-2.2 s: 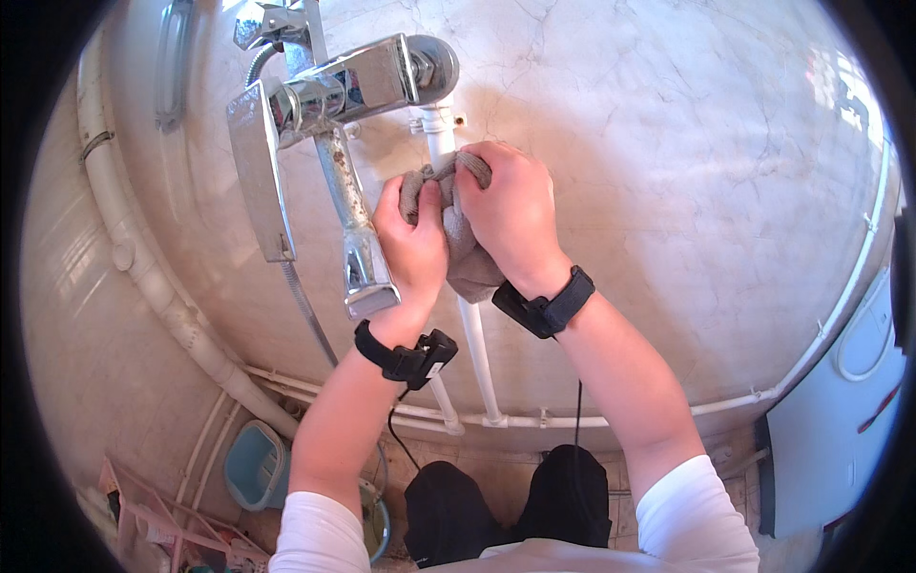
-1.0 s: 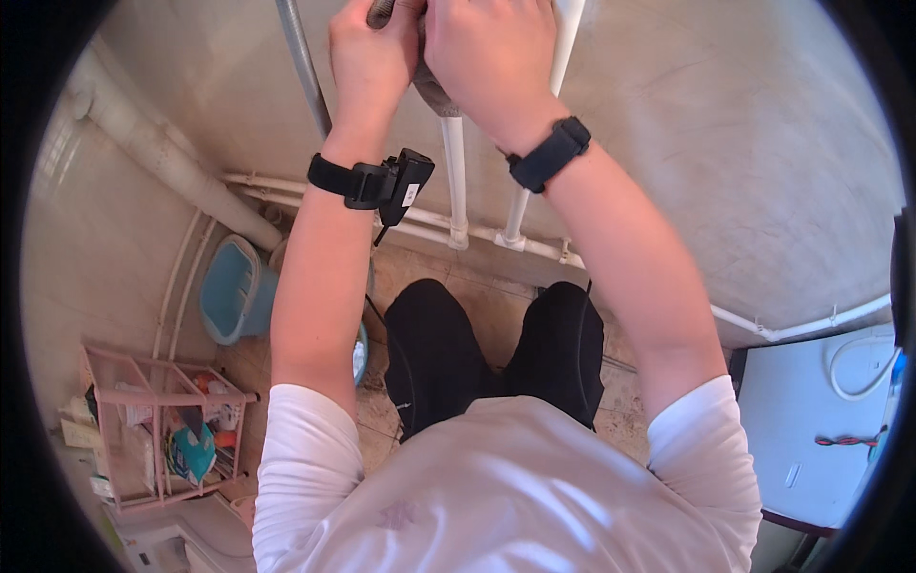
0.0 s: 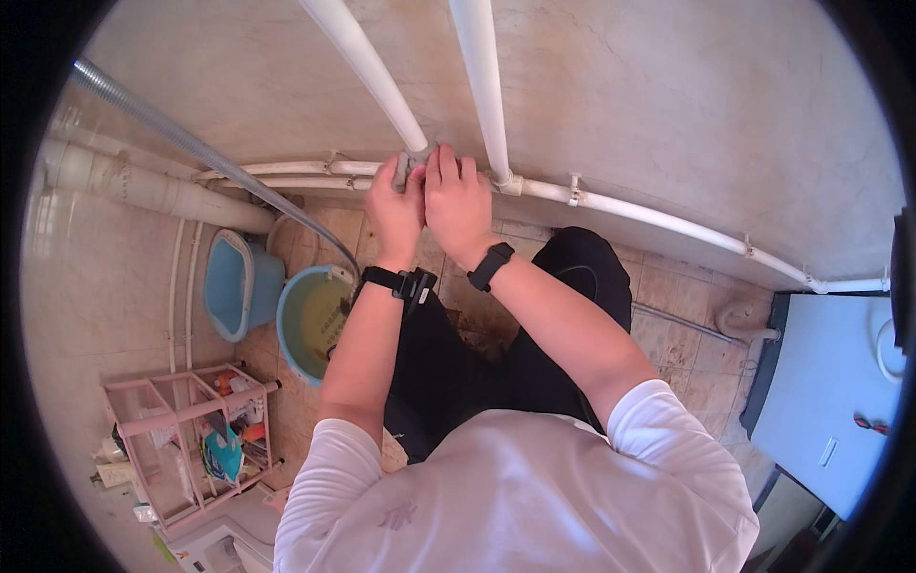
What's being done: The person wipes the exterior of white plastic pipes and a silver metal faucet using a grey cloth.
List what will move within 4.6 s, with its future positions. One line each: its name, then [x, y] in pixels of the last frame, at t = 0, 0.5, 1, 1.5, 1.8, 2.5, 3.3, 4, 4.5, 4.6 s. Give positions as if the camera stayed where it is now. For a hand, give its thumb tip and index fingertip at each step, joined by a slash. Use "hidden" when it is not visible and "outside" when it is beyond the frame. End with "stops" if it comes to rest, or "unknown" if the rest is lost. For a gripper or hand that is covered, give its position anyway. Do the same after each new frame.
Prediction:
grey cloth: [418, 173] [457, 225] [490, 224] [471, 203] [477, 208] [475, 198] [484, 200] [488, 213] [501, 208] [508, 206]
left hand: [418, 161]/[406, 150] [449, 221]/[417, 203] [470, 215]/[478, 186] [467, 201]/[471, 176] [464, 212]/[470, 190] [467, 193]/[475, 169] [477, 197]/[482, 173] [484, 219]/[486, 198] [496, 208]/[496, 189] [508, 207]/[511, 192]
right hand: [433, 180]/[438, 147] [476, 228]/[484, 203] [490, 244]/[500, 204] [477, 236]/[470, 194] [481, 250]/[475, 204] [478, 241]/[478, 189] [492, 248]/[489, 196] [495, 266]/[488, 212] [508, 260]/[506, 206] [519, 257]/[516, 206]

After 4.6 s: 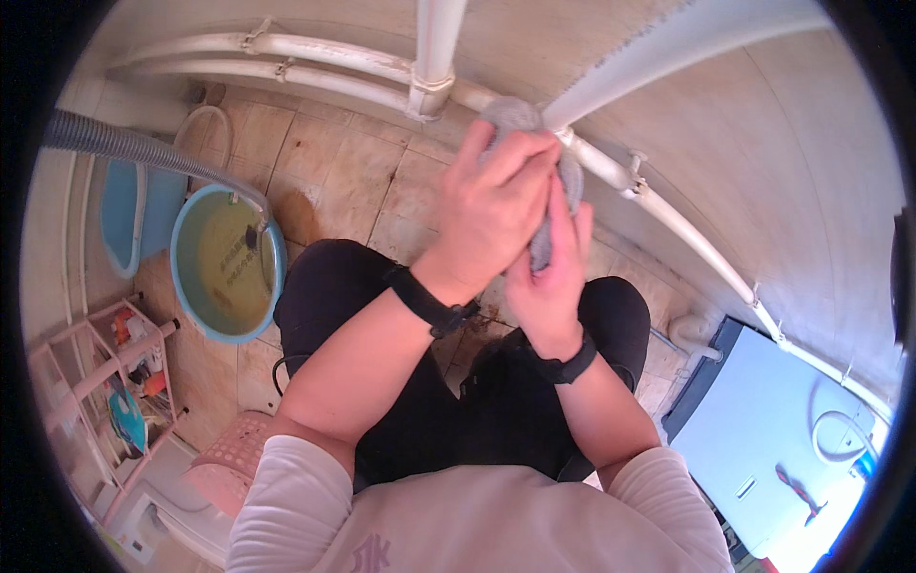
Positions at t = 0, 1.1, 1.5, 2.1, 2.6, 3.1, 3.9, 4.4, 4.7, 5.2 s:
grey cloth: [537, 162] [444, 101] [438, 113] [448, 114] [440, 139] [437, 129] [431, 133] [395, 127] [397, 123] [387, 124]
left hand: [537, 164]/[555, 146] [387, 100]/[399, 60] [386, 116]/[401, 74] [442, 103]/[424, 89] [430, 135]/[414, 129] [424, 118]/[408, 121] [434, 118]/[412, 123] [417, 108]/[384, 121] [424, 102]/[395, 109] [384, 120]/[352, 132]
right hand: [525, 236]/[551, 167] [425, 131]/[470, 84] [431, 140]/[464, 97] [438, 137]/[464, 103] [434, 166]/[442, 142] [434, 156]/[435, 129] [439, 145]/[442, 129] [416, 145]/[428, 112] [420, 135]/[426, 111] [387, 173]/[411, 124]

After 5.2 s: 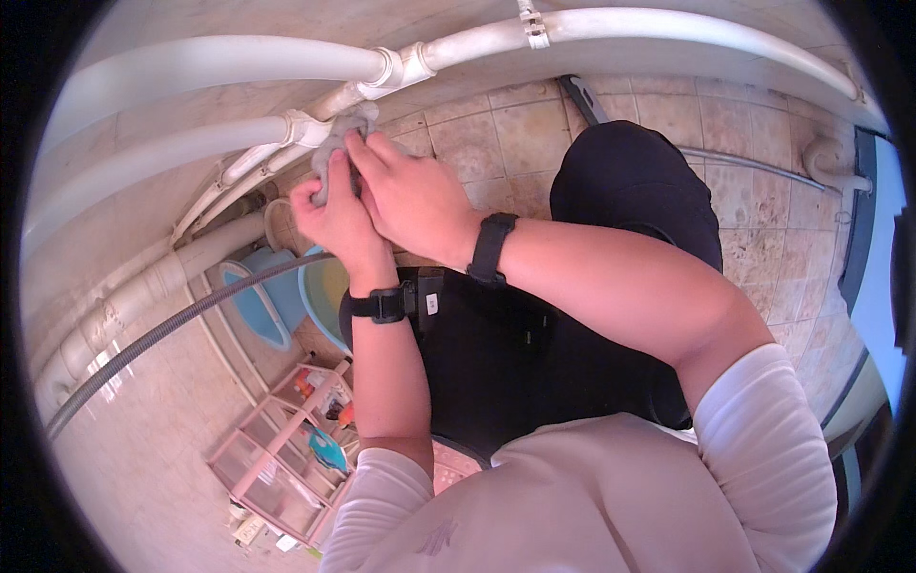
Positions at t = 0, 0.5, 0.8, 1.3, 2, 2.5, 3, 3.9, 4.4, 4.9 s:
grey cloth: [345, 150] [337, 144] [358, 139] [332, 149] [315, 163] [388, 137] [375, 144] [398, 154] [401, 144] [444, 163]
left hand: [344, 148]/[330, 174] [328, 135]/[319, 171] [349, 132]/[335, 163] [314, 142]/[310, 178] [307, 158]/[292, 152] [385, 127]/[372, 117] [360, 126]/[353, 127] [367, 129]/[357, 128] [374, 116]/[360, 121] [409, 127]/[399, 131]
right hand: [371, 185]/[358, 137] [370, 168]/[336, 119] [389, 174]/[362, 130] [365, 174]/[324, 122] [358, 198]/[325, 148] [409, 158]/[398, 125] [379, 132]/[371, 99] [389, 133]/[408, 93] [387, 112]/[401, 106] [415, 128]/[430, 125]

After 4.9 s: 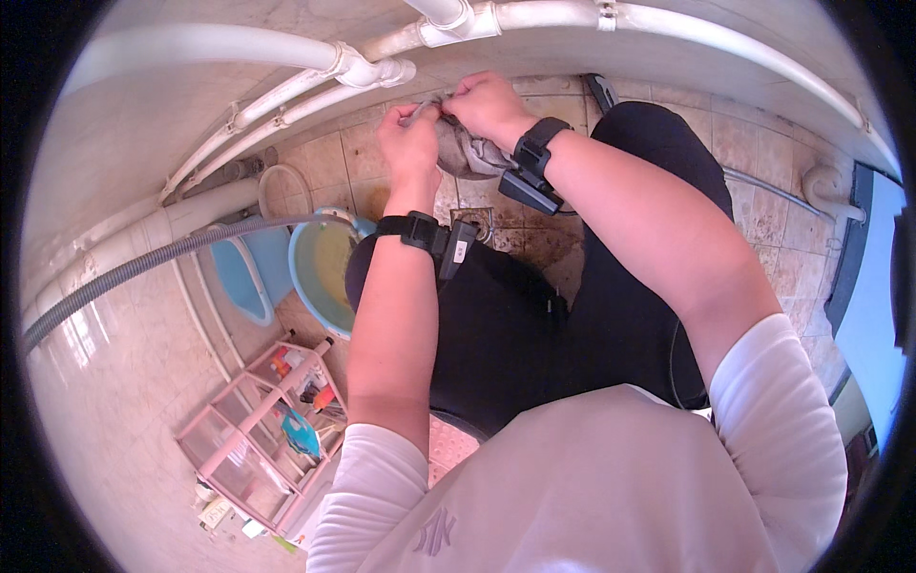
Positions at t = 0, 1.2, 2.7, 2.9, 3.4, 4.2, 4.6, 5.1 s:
grey cloth: [461, 140] [447, 111] [378, 133] [388, 137] [408, 121] [402, 124] [403, 123] [420, 121]
left hand: [432, 99]/[419, 102] [411, 85]/[433, 79] [358, 128]/[331, 111] [366, 119]/[345, 94] [388, 106]/[376, 81] [373, 99]/[357, 80] [371, 101]/[360, 82] [389, 96]/[366, 82]
right hand: [437, 101]/[451, 101] [440, 53]/[458, 47] [383, 106]/[397, 106] [391, 106]/[399, 118] [407, 101]/[422, 112] [383, 111]/[409, 112] [383, 105]/[407, 117] [406, 112]/[429, 117]

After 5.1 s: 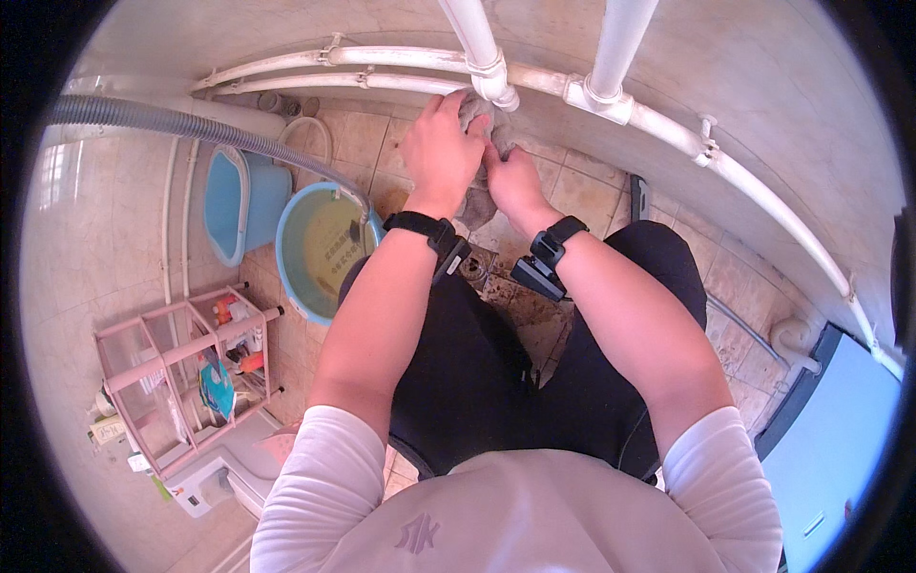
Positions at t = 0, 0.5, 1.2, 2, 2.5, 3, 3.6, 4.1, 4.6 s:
grey cloth: [484, 149] [465, 152] [474, 147] [452, 134] [477, 134] [474, 142] [500, 137] [498, 145] [468, 122]
left hand: [473, 114]/[458, 89] [458, 113]/[433, 104] [460, 113]/[474, 89] [433, 112]/[442, 87] [451, 111]/[473, 84] [447, 127]/[469, 96] [485, 108]/[495, 88] [473, 123]/[484, 95] [442, 96]/[401, 88]
right hand: [476, 135]/[487, 149] [469, 152]/[493, 141] [469, 146]/[486, 140] [459, 144]/[469, 141] [467, 146]/[478, 144] [469, 161]/[478, 159] [499, 151]/[508, 148] [497, 159]/[508, 151] [472, 133]/[492, 100]

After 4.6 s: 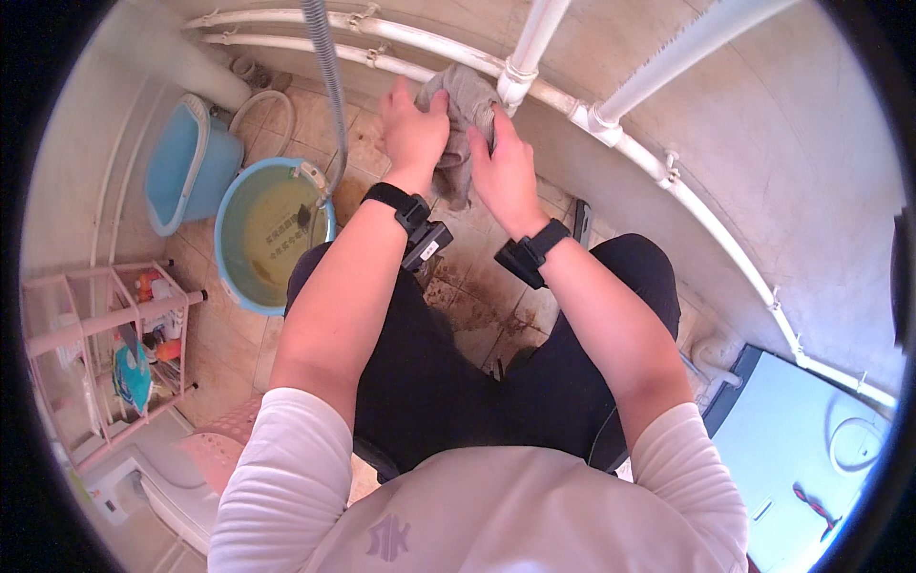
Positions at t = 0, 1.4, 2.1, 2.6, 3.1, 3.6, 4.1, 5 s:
grey cloth: [461, 122] [427, 85] [422, 78] [437, 97] [408, 83] [433, 105] [426, 58] [382, 42]
left hand: [441, 94]/[402, 77] [434, 83]/[434, 83] [420, 81]/[421, 75] [446, 96]/[457, 94] [403, 91]/[409, 88] [431, 101]/[425, 102] [434, 57]/[439, 56] [383, 36]/[391, 34]
right hand: [469, 130]/[489, 108] [423, 75]/[427, 67] [424, 81]/[426, 70] [431, 91]/[432, 78] [404, 79]/[404, 64] [432, 101]/[433, 90] [441, 57]/[436, 36] [388, 32]/[397, 32]

